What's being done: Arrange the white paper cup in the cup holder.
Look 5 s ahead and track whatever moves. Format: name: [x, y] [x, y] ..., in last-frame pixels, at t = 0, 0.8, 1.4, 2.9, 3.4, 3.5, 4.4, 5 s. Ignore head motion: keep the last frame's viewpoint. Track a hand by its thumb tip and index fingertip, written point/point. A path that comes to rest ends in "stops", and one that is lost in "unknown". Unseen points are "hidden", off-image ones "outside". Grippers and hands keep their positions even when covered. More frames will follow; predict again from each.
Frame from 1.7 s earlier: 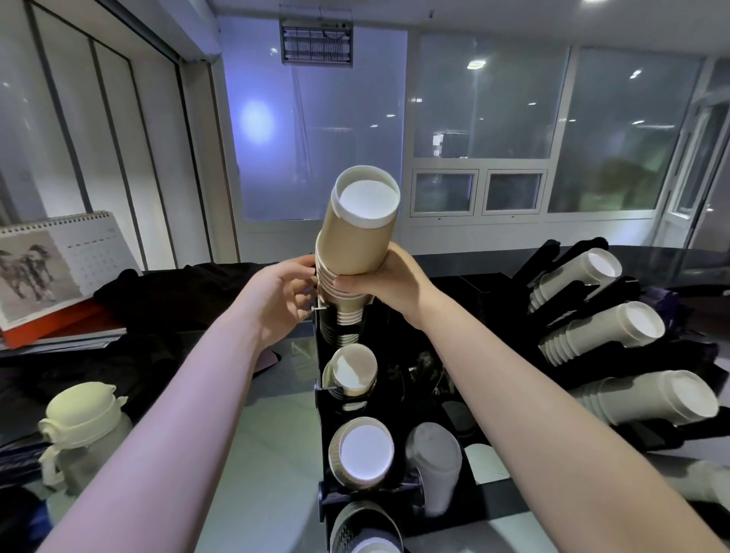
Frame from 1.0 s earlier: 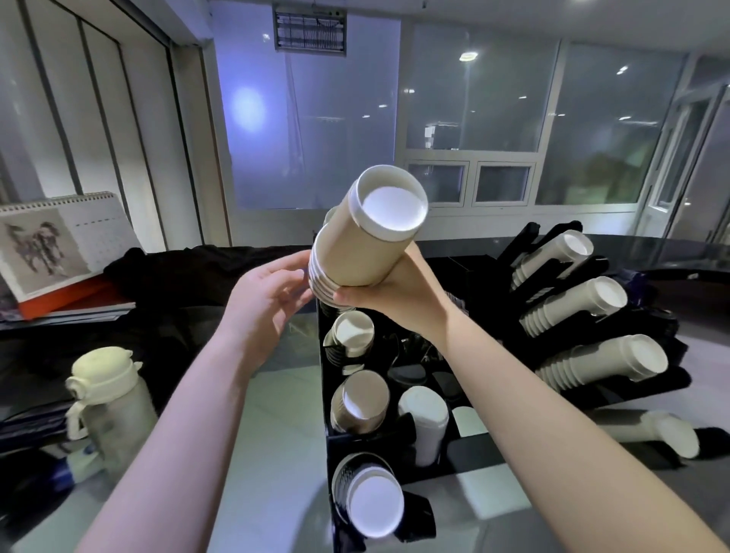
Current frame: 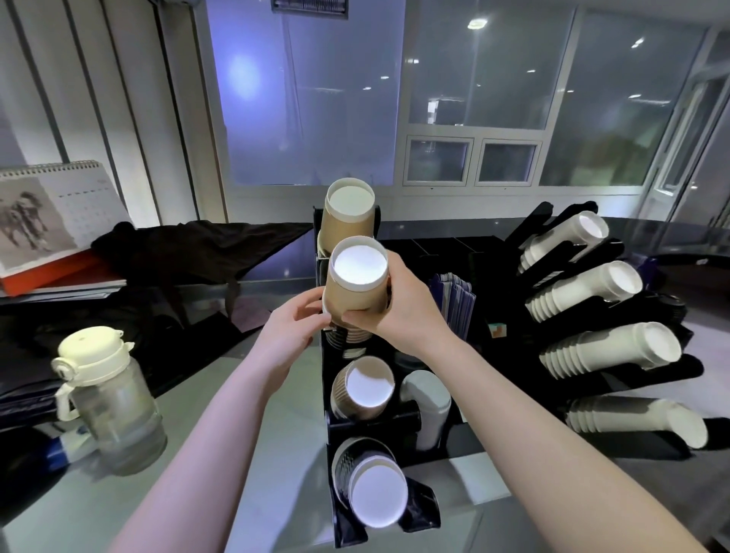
stack of brown paper cups: [356, 283] [355, 302] [356, 302] [355, 310] [355, 310] [355, 310] [355, 310] hidden
stack of brown paper cups: [347, 212] [347, 212] [347, 212] [347, 212] [346, 217] [346, 209] [377, 239] [356, 293]
left hand: [333, 316]/[339, 287] [331, 321]/[339, 298] [321, 301]/[324, 264] [339, 270]/[313, 228] [340, 246]/[332, 220] [342, 238]/[337, 209] [346, 272]/[337, 239] [326, 316]/[320, 286]
right hand: [340, 313]/[363, 251] [347, 303]/[361, 263] [375, 295]/[379, 269] [356, 263]/[369, 241] [349, 262]/[363, 241] [345, 256]/[364, 232] [360, 278]/[385, 229] [341, 326]/[367, 283]

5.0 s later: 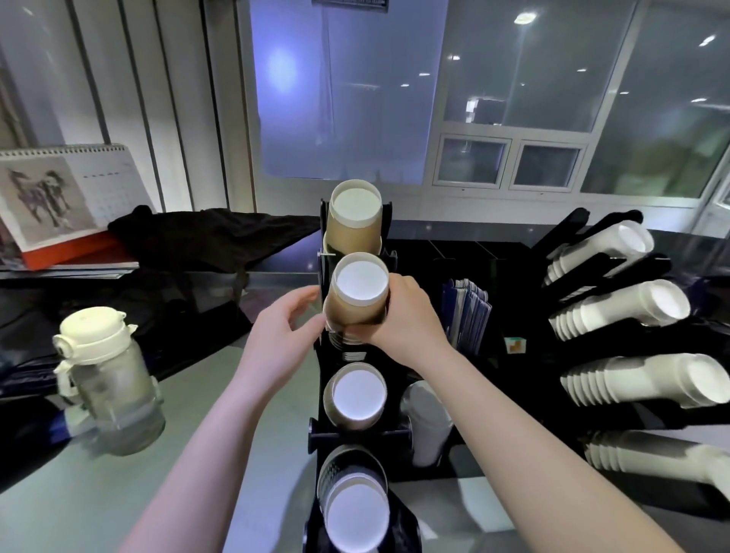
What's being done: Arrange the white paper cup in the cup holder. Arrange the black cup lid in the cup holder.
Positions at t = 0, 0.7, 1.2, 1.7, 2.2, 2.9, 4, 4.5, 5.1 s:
stack of black cup lids: hidden hidden hidden [729, 337] [729, 337] [723, 331] outside [671, 352] [660, 372]
left hand: [322, 316]/[320, 283] [479, 418]/[475, 356] outside outside outside [689, 393]/[661, 357] [683, 397]/[655, 354] [675, 390]/[645, 351] [676, 394]/[649, 354]
right hand: [338, 328]/[371, 284] [526, 412]/[513, 369] outside outside outside [718, 347]/[706, 313] outside/[722, 306] [676, 374]/[660, 334] [659, 392]/[646, 354]

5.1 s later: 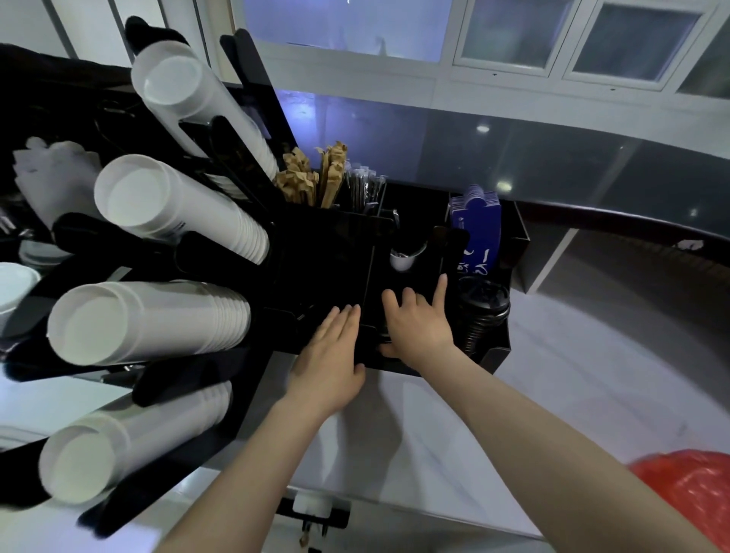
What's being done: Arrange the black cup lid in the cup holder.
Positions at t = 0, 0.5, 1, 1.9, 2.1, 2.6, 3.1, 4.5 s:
stack of black cup lids: [482, 302] [482, 302] [474, 299] [477, 283] [457, 280] [400, 294] [395, 325] [403, 322]
black cup lid: hidden hidden hidden hidden hidden [463, 461] [463, 461] [479, 460]
left hand: [362, 354]/[354, 296] [362, 356]/[356, 300] [366, 361]/[351, 300] [369, 367]/[368, 302] [368, 371]/[369, 302] [369, 368]/[350, 300] [371, 359]/[352, 298] [381, 351]/[391, 295]
right hand: [380, 348]/[394, 299] [406, 353]/[398, 338] [459, 308]/[477, 275] [457, 309]/[490, 267] [439, 308]/[469, 261] [388, 327]/[405, 277] [378, 349]/[390, 296] [469, 417]/[453, 405]

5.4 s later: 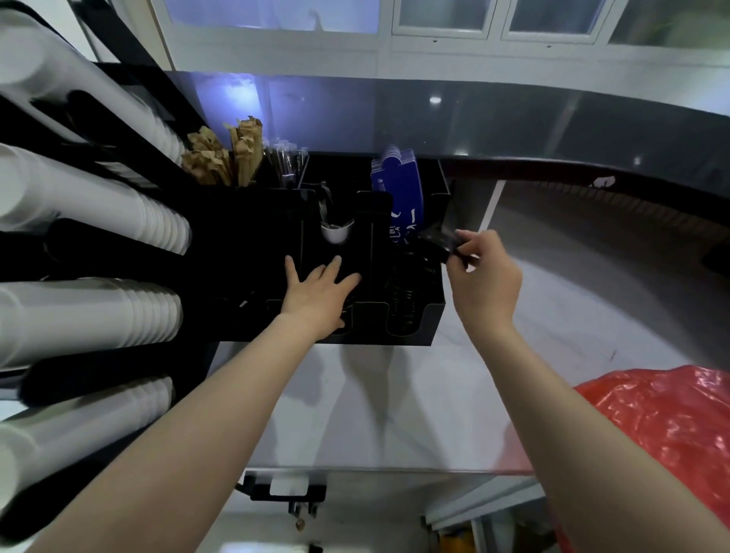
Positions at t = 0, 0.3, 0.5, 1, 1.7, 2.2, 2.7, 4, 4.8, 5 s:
stack of black cup lids: hidden hidden hidden hidden hidden hidden hidden [330, 290] [330, 274] [320, 265]
black cup lid: [445, 245] [410, 272] hidden hidden hidden hidden hidden hidden hidden hidden
stack of black cup lids: [411, 279] [411, 279] [405, 282] [407, 271] [334, 250] [247, 269] [231, 278] hidden hidden hidden
left hand: [342, 318]/[357, 267] [342, 328]/[351, 258] [349, 318]/[349, 254] [350, 326]/[343, 255] [293, 321]/[268, 264] [275, 383]/[227, 323] [282, 406]/[233, 347] [282, 411]/[239, 355] stops
right hand: [455, 257]/[459, 255] [403, 295]/[413, 266] [405, 308]/[400, 255] [417, 284]/[408, 246] [355, 258]/[351, 230] [274, 282]/[262, 248] [249, 270]/[247, 264] [332, 295]/[329, 260] [330, 304]/[322, 241] [317, 297]/[317, 230]

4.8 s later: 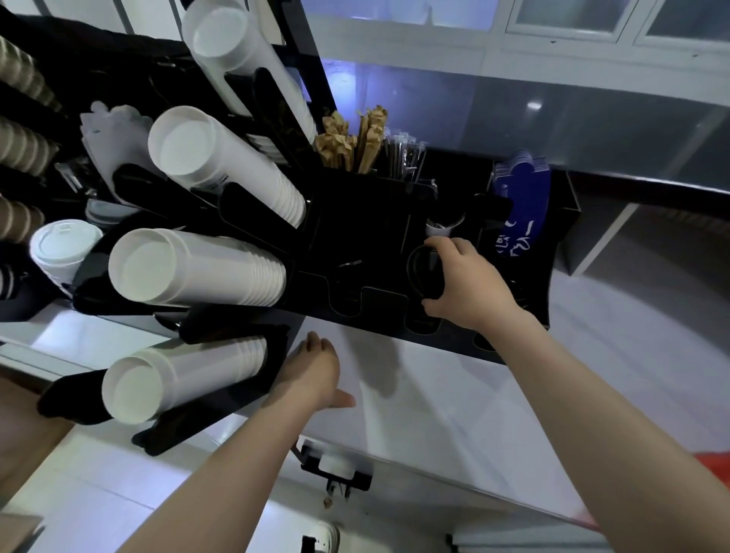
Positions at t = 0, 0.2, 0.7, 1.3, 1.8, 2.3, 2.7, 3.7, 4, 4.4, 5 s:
stack of black cup lids: [428, 273] [422, 262] [352, 253] [350, 277] [353, 275] [355, 271] [355, 271] [355, 271] [355, 271] hidden hidden
stack of black cup lids: [508, 312] [508, 312] [508, 312] [508, 312] [508, 312] [501, 303] [502, 308] [515, 279] [514, 279] [464, 299] outside
left hand: [358, 394]/[323, 334] [358, 393]/[324, 333] [355, 394]/[322, 328] [356, 392]/[320, 330] [357, 393]/[320, 329] [397, 345]/[379, 285] [419, 335]/[418, 274] [417, 343]/[421, 294] [463, 326]/[456, 276] [451, 319]/[462, 307] outside
right hand: [424, 303]/[427, 238] [415, 294]/[427, 226] [345, 285]/[347, 224] [337, 299]/[339, 261] [339, 305]/[338, 275] [495, 293]/[495, 274] [502, 327]/[493, 281] [522, 313]/[534, 268] [518, 323]/[536, 275] [477, 341]/[490, 291] [57, 456]/outside

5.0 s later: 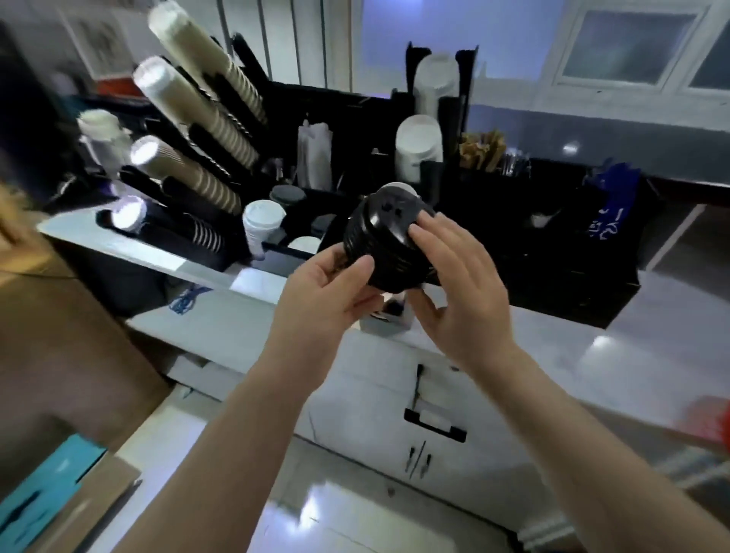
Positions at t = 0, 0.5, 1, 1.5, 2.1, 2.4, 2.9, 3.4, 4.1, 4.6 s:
stack of black cup lids: [389, 239] [199, 268] [258, 228] [324, 228] [342, 252] [343, 254] [314, 241] [318, 239] hidden hidden
stack of white cup lids: [263, 218] [263, 218] [263, 218] [263, 218] [263, 218] [263, 218] [263, 218] [259, 218] [269, 195] [301, 232]
left hand: [371, 258]/[385, 246] [180, 288]/[177, 262] [248, 234]/[252, 226] [310, 237]/[323, 220] [302, 246]/[317, 229] [299, 250]/[315, 232] [267, 243]/[283, 223] [245, 252]/[239, 212] [242, 253]/[233, 214] [256, 257]/[262, 222]
right hand: [416, 267]/[423, 225] [235, 286]/[216, 258] [270, 264]/[264, 232] [323, 264]/[330, 233] [336, 268]/[348, 249] [342, 274]/[352, 263] [314, 252]/[318, 234] [247, 237]/[262, 197] [257, 208]/[269, 175] [291, 243]/[301, 213]

